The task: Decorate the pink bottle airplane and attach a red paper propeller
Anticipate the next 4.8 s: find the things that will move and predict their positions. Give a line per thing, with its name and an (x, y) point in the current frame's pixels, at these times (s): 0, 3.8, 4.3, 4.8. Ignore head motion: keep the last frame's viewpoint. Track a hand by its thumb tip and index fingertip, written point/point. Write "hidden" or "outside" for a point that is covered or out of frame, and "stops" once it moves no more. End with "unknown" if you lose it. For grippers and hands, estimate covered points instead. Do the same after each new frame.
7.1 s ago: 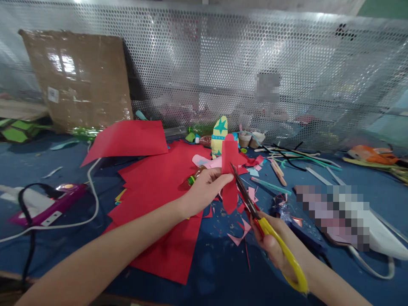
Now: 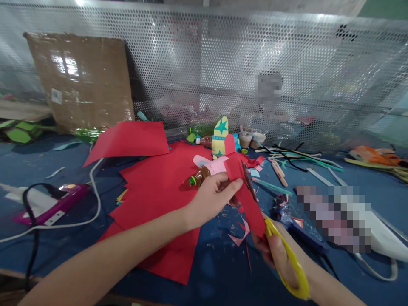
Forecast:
red paper propeller cutout: (244, 194) (239, 197) (234, 193) (227, 180)
left hand: (248, 182)/(241, 190) (245, 182)/(239, 195) (243, 178)/(237, 192) (236, 171)/(235, 180)

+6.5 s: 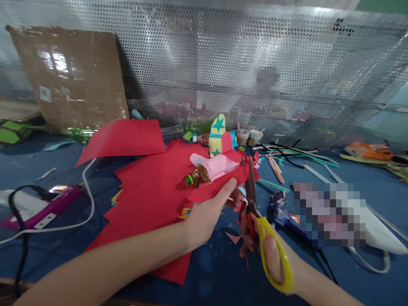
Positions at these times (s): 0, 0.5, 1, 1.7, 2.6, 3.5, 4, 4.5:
yellow and red handled scissors: (260, 223) (265, 221) (267, 222) (269, 222) (271, 222) (269, 219) (264, 219) (260, 223)
red paper propeller cutout: (223, 183) (230, 185) (232, 187) (233, 186) (233, 187) (222, 177) (217, 174) (211, 179)
left hand: (235, 179)/(239, 201) (241, 184)/(246, 209) (244, 188)/(251, 213) (239, 186)/(251, 216) (243, 187)/(251, 218) (230, 178)/(236, 188) (232, 175)/(232, 188) (235, 181)/(230, 198)
right hand: (264, 235)/(238, 233) (272, 234)/(240, 222) unknown

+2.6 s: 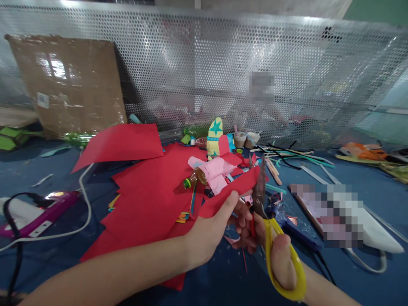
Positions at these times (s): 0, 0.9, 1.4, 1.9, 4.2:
yellow and red handled scissors: (268, 224) (266, 221) (261, 221) (258, 226) (259, 227)
red paper propeller cutout: (230, 190) (219, 180) (214, 178) (209, 183) (213, 170)
left hand: (239, 190)/(248, 221) (227, 182)/(233, 191) (229, 178)/(230, 191) (232, 184)/(228, 201) (235, 179)/(227, 194)
right hand: (283, 233)/(244, 231) (272, 227)/(251, 237) (262, 229)/(247, 237) (256, 236)/(241, 239) (264, 239)/(246, 241)

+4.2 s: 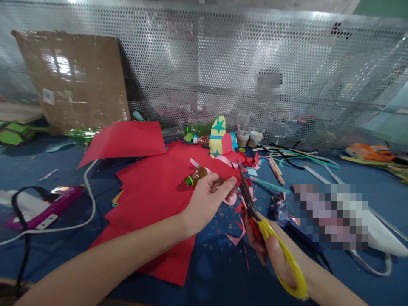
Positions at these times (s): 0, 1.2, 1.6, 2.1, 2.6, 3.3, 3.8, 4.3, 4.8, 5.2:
red paper propeller cutout: (217, 167) (215, 163) (212, 162) (219, 160) (220, 160) (221, 159) (221, 160) (224, 161) stops
left hand: (238, 178)/(230, 192) (236, 177)/(230, 186) (232, 172)/(226, 186) (235, 178)/(217, 190) (236, 178)/(218, 189) (235, 179)/(218, 190) (235, 179)/(218, 190) (232, 175)/(221, 190) (232, 175)/(221, 192) (233, 172)/(224, 188)

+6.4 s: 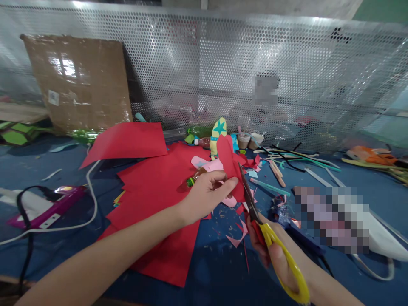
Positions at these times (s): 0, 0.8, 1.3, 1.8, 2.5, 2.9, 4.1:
red paper propeller cutout: (229, 168) (230, 169) (230, 169) (229, 170) (231, 172) (231, 173) (234, 179)
left hand: (236, 180)/(219, 193) (236, 179)/(216, 191) (234, 178)/(216, 191) (232, 173)/(219, 188) (236, 177)/(221, 191) (235, 177)/(221, 190) (243, 182)/(234, 201)
right hand: (270, 250)/(252, 243) (271, 247)/(253, 242) (269, 246)/(258, 246) (266, 249)/(258, 245) (268, 251)/(255, 240) (270, 252)/(259, 244) (268, 241)/(254, 243)

